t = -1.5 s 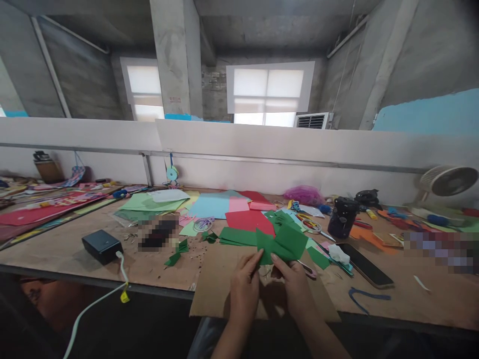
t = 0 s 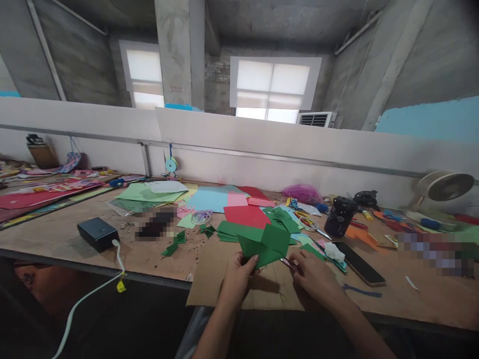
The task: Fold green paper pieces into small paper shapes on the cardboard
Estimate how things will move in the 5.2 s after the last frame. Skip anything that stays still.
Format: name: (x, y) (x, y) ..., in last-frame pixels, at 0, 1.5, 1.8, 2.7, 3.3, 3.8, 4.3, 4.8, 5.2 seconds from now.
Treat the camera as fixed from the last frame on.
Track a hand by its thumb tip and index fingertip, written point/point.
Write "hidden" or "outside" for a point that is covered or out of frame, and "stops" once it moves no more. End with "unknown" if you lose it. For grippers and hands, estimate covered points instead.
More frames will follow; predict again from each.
folded green paper: (260, 249) (263, 251) (263, 252) (265, 255) (265, 256) stops
small metal scissors: (290, 264) (302, 261) (298, 266) (294, 267) (294, 268) (293, 267) stops
left hand: (260, 255)/(256, 254) (262, 257)/(259, 256) (262, 257)/(261, 255) (265, 260)/(263, 259) (265, 259)/(263, 258) (264, 260)/(264, 258) (265, 260)/(264, 259) stops
right hand: (301, 270)/(292, 265) (308, 262)/(297, 272) (303, 267)/(296, 280) (298, 266)/(294, 281) (299, 266)/(293, 281) (297, 266)/(293, 283) (296, 265)/(292, 280) stops

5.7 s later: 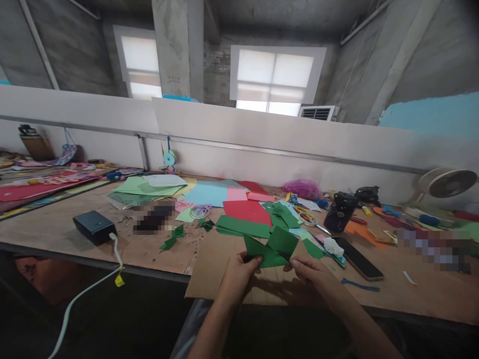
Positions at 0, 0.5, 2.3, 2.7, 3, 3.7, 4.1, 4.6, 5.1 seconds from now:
small metal scissors: (288, 260) (287, 259) (282, 256) (284, 252) (280, 246) (283, 247) stops
green paper offcut: (284, 241) (284, 241) (294, 258) stops
left hand: (265, 258)/(265, 255) (266, 258)/(266, 258) (268, 261)/(269, 259) (263, 253)/(262, 252) (260, 253)/(260, 249) (251, 245)/(252, 238) (260, 251)/(256, 257) (260, 251)/(255, 254) (265, 255)/(259, 258)
right hand: (292, 259)/(288, 273) (289, 259)/(289, 274) (286, 254)/(281, 267) (285, 256)/(277, 251) (288, 244)/(279, 237) (277, 261)/(273, 261) (275, 261)/(273, 259) (267, 267)/(269, 262) (274, 256)/(273, 260)

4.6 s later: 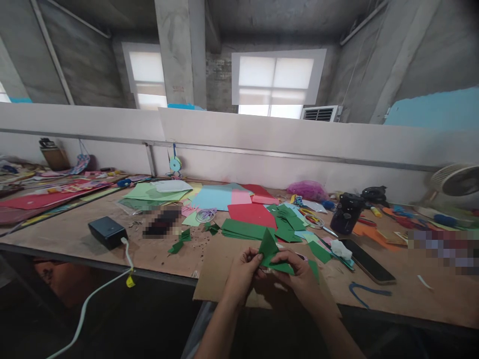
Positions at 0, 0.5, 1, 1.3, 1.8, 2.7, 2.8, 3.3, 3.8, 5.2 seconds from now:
folded green paper: (272, 252) (274, 251) (276, 248) (277, 249) (277, 249) (278, 250) (278, 250) (281, 250) (282, 249) (273, 251)
left hand: (266, 253)/(261, 257) (270, 258)/(265, 261) (269, 256)/(267, 267) (269, 257)/(268, 267) (272, 260)/(271, 267) (271, 260)/(268, 269) (271, 260)/(268, 269) (267, 256)/(268, 267) (271, 260)/(269, 269) (273, 262)/(272, 264)
right hand: (273, 269)/(274, 264) (279, 259)/(278, 262) (283, 256)/(284, 262) (283, 255)/(284, 261) (283, 255)/(285, 261) (283, 255)/(287, 249) (282, 255)/(283, 249) (283, 254)/(283, 256) (284, 253)/(284, 258) (276, 259)/(277, 265)

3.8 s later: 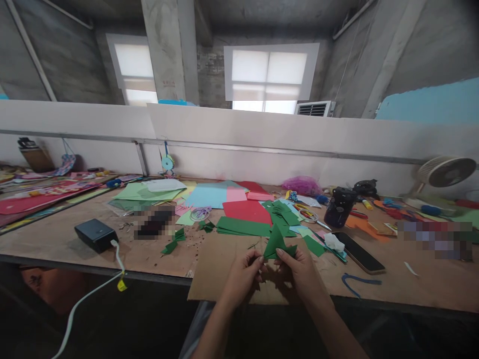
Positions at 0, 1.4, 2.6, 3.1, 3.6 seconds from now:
folded green paper: (276, 245) (268, 247) (271, 251) (276, 257) (278, 260)
right hand: (278, 249)/(278, 254) (270, 256)/(272, 261) (273, 252)/(273, 253) (277, 256)/(276, 252) (279, 257)/(281, 254)

